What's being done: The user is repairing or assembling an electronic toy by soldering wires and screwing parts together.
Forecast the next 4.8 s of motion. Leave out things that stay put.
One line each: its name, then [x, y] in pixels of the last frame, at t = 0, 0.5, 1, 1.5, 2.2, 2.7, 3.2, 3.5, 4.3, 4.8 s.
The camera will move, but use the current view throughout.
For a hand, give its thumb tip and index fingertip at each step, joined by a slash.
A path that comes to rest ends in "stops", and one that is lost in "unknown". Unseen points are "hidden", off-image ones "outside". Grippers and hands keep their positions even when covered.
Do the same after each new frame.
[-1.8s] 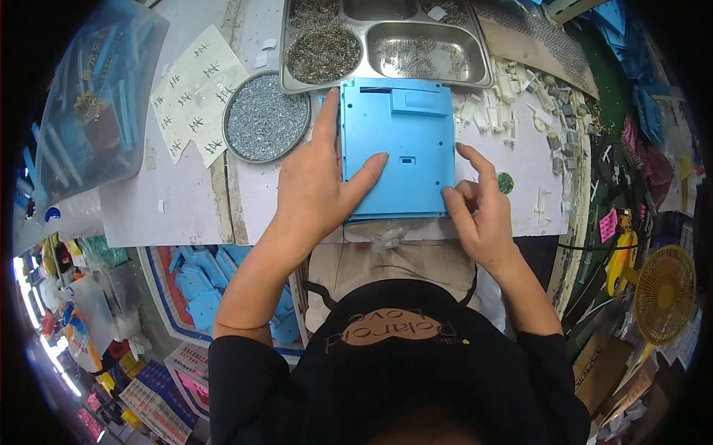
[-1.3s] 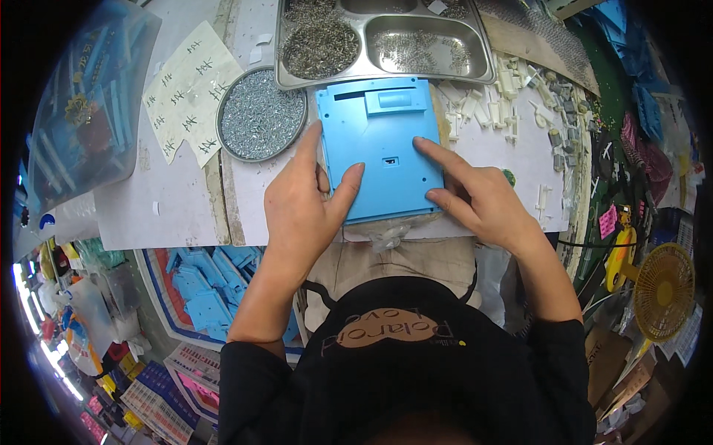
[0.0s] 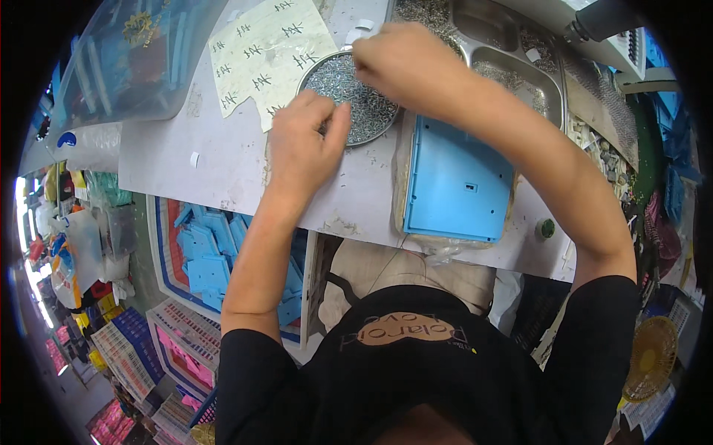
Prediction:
dark grey electric screwdriver: [610, 17] [610, 17] [610, 17] [610, 17] hidden hidden [577, 57] [632, 171] [621, 276] [618, 285]
left hand: [344, 109]/[337, 119] [420, 121]/[400, 125] [427, 129]/[407, 132] [331, 107]/[322, 105] [478, 211]/[480, 205] [441, 177]/[448, 161] [326, 92]/[315, 94] [414, 171]/[405, 167] [472, 242]/[479, 233] [472, 238]/[481, 230]
right hand: [368, 75]/[372, 69] [505, 114]/[508, 113] [499, 113]/[511, 114] [346, 89]/[346, 80] [494, 181]/[498, 170] [549, 153]/[558, 135] [601, 5]/outside [618, 176]/[606, 118] [625, 320]/[643, 255] [619, 330]/[637, 264]

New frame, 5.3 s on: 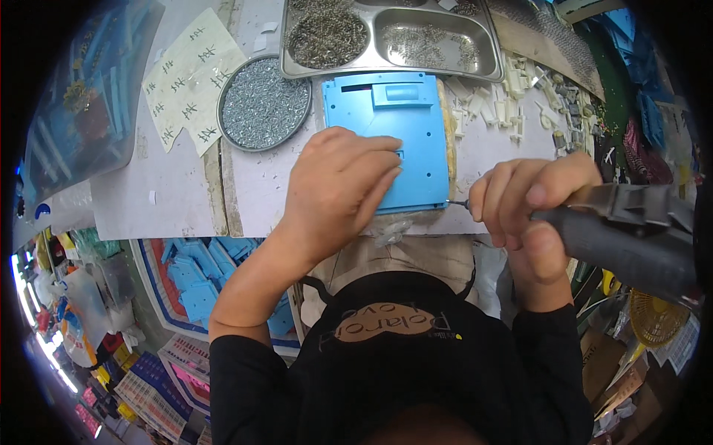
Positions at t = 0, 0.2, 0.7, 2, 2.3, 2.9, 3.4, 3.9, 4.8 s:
dark grey electric screwdriver: [596, 234] [583, 234] [582, 220] [552, 15] [552, 108] outside outside outside [409, 134]
left hand: [391, 178]/[396, 169] [390, 182]/[394, 174] [396, 183]/[394, 176] [391, 183]/[398, 175] [381, 177]/[372, 167] [266, 114]/[259, 106] [278, 117]/[271, 123] [316, 139]/[312, 132] [263, 101]/[259, 103]
right hand: [536, 246]/[539, 184] [494, 238]/[510, 199] [460, 209]/[485, 191] [455, 5]/outside [508, 143]/[428, 50] outside [293, 19]/[307, 16] [285, 57]/[284, 43] [287, 189]/[310, 157]

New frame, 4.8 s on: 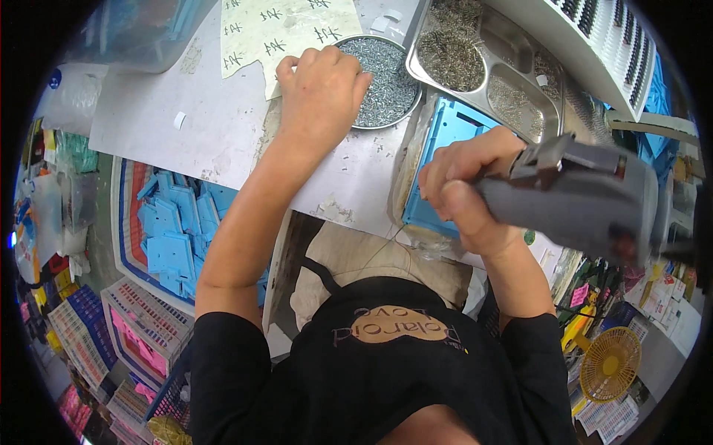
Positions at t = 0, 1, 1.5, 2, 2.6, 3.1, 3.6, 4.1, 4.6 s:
closed blue plastic toy casing: [455, 161] [455, 161] [455, 161] [462, 173] [145, 172] hidden hidden hidden hidden
dark grey electric screwdriver: [551, 198] [542, 262] [628, 247] [609, 257] [671, 270] [659, 227] [635, 117] stops
left hand: [364, 81]/[357, 80] [384, 200]/[431, 181] [453, 200]/[467, 186] [454, 196]/[467, 178] [129, 204]/[121, 211] unknown
right hand: [425, 186]/[453, 168] [429, 246]/[451, 220] [591, 213]/[597, 189] [563, 218]/[563, 206] [652, 241]/[653, 218] [634, 199]/[632, 175] [622, 265]/[624, 194] [507, 191]/[507, 159] [486, 206]/[503, 166]

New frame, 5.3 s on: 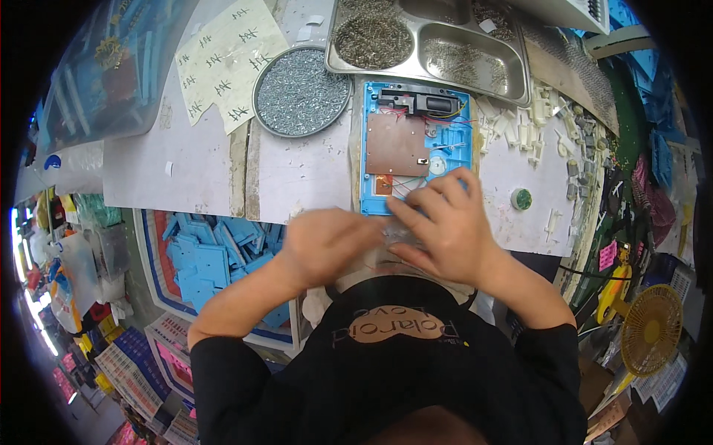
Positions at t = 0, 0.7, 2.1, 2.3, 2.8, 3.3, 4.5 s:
small round black speaker: hidden hidden hidden [443, 193] [434, 192] [434, 181] [432, 194]
left hand: [371, 238]/[369, 230] [372, 221]/[372, 206] stops
right hand: [400, 244]/[393, 202] [392, 224]/[387, 207] [527, 121]/[527, 105] [454, 192]/[449, 183] [445, 203]/[439, 184] [452, 199]/[449, 176] [441, 204]/[444, 187]

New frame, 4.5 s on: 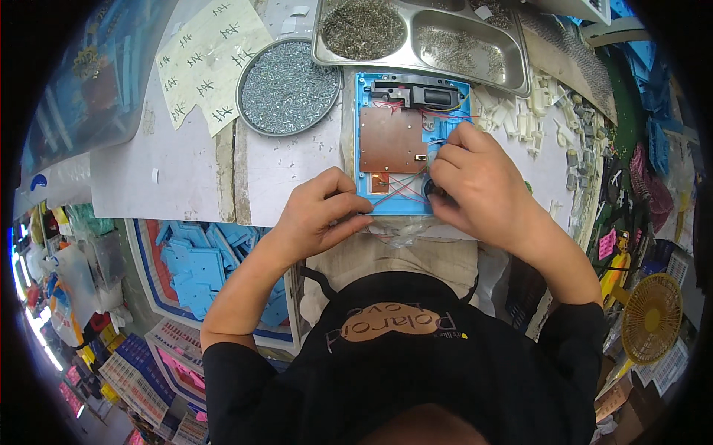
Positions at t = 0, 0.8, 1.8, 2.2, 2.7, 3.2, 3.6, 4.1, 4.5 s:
white plastic button piece: hidden hidden [540, 151] [551, 162] [578, 159] [556, 199] [529, 238] [479, 170] [450, 162]
left hand: [365, 222]/[366, 208] [457, 78]/[452, 70] [501, 69]/[507, 70] [495, 54]/[483, 44] [540, 85]/[541, 71] [453, 220]/[459, 214] [461, 164]/[456, 155] [424, 143]/[423, 137] [424, 149]/[422, 142]
right hand: [441, 199]/[445, 182] [505, 135]/[506, 124] [527, 145]/[535, 138] [537, 155]/[544, 150] [558, 164]/[567, 141] [480, 240]/[473, 211] [533, 268]/[515, 232] [491, 185]/[491, 163] [473, 181]/[463, 160]

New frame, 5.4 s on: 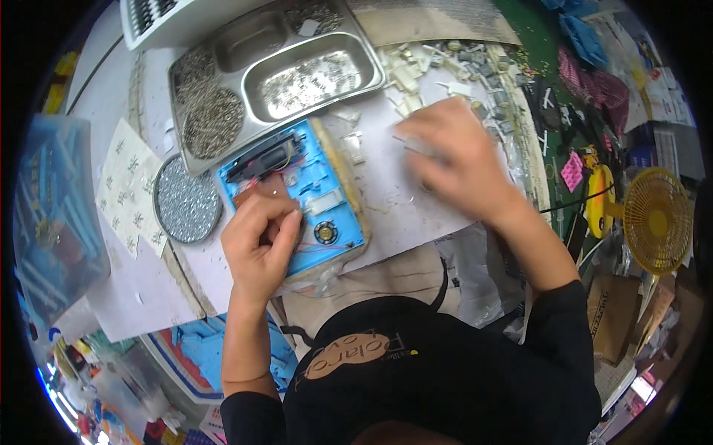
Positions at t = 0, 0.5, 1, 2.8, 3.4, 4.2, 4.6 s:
grey plastic button piece: [419, 145] [386, 192] [456, 178] [375, 224] [376, 239] [374, 216] [376, 170]
left hand: [298, 214]/[293, 212] [376, 210]/[364, 194] [453, 128]/[428, 128] [371, 252]/[359, 227] [350, 250]/[348, 243] [310, 230]/[288, 214] [300, 184]/[302, 169]
right hand: [421, 154]/[411, 127] [406, 197]/[404, 170] [474, 176]/[478, 165] [387, 243]/[364, 205] [380, 255]/[371, 222] [382, 224]/[370, 207] [384, 184]/[374, 158]

